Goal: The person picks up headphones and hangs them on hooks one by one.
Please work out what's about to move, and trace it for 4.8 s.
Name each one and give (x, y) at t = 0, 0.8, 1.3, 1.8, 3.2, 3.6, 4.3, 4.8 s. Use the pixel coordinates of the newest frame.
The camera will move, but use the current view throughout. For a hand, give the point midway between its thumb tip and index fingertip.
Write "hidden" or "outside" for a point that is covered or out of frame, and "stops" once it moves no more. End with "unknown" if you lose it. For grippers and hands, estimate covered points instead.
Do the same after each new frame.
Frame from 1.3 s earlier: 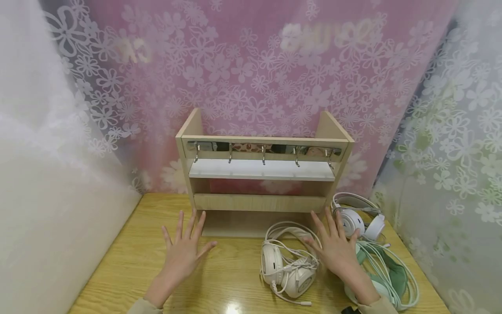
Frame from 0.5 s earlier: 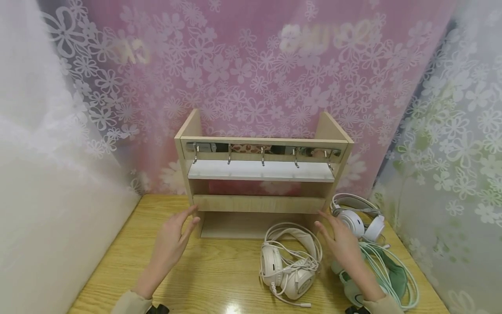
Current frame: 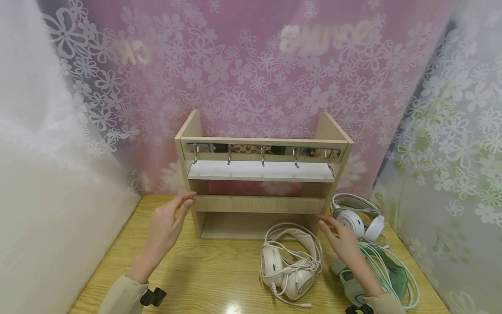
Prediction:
left hand: (199, 197) (196, 172) (191, 151) (197, 141) stops
right hand: (323, 218) (325, 223) (324, 227) (322, 231) (319, 235) (322, 235) (319, 237) (315, 238)

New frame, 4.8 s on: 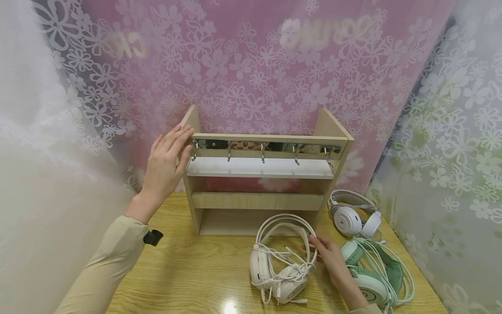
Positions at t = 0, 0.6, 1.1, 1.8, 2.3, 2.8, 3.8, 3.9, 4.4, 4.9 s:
cream wired headphones: (282, 263) (286, 263) (284, 264) (284, 263) (288, 263) (292, 255) (305, 239) (305, 239) (310, 233) (313, 229)
right hand: (314, 235) (317, 232) (312, 229) (313, 225) (315, 224) (321, 219) (338, 205) (339, 204) (343, 200) (347, 195)

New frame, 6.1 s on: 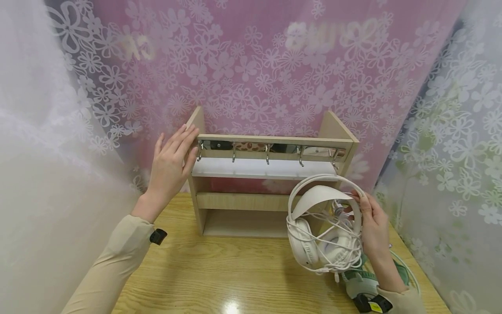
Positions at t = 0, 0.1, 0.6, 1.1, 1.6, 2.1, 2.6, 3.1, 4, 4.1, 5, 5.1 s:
cream wired headphones: (324, 226) (326, 225) (328, 222) (329, 221) (332, 217) (332, 216) (330, 213) (330, 209) stops
right hand: (360, 193) (361, 192) (366, 189) (369, 189) (372, 186) (370, 186) (367, 185) (367, 183) (369, 185) (370, 184) (380, 195) (380, 196)

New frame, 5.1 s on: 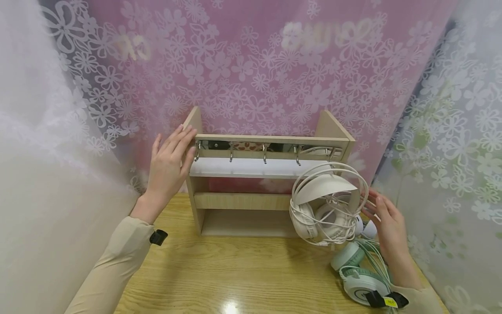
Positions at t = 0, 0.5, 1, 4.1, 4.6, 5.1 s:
right hand: (376, 194) (386, 204) (395, 215) unknown

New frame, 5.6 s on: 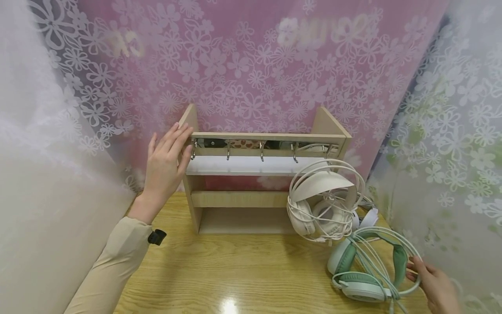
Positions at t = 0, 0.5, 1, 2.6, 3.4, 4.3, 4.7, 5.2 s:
mint green wired headphones: (372, 265) (371, 263) (375, 263) (397, 256) (397, 257) (378, 254) (361, 251) (337, 241)
right hand: (415, 257) (415, 247) (419, 242) (447, 224) (450, 220) (426, 214) (405, 210) (377, 200)

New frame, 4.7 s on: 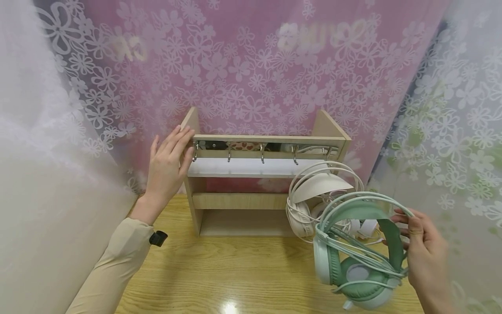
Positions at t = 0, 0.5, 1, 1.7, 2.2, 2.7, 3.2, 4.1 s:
mint green wired headphones: (361, 252) (336, 242) (317, 236) (295, 228) (283, 224) (277, 221) (267, 216) (261, 209)
right hand: (404, 211) (377, 201) (358, 194) (332, 185) (319, 180) (311, 176) (299, 173) (291, 169)

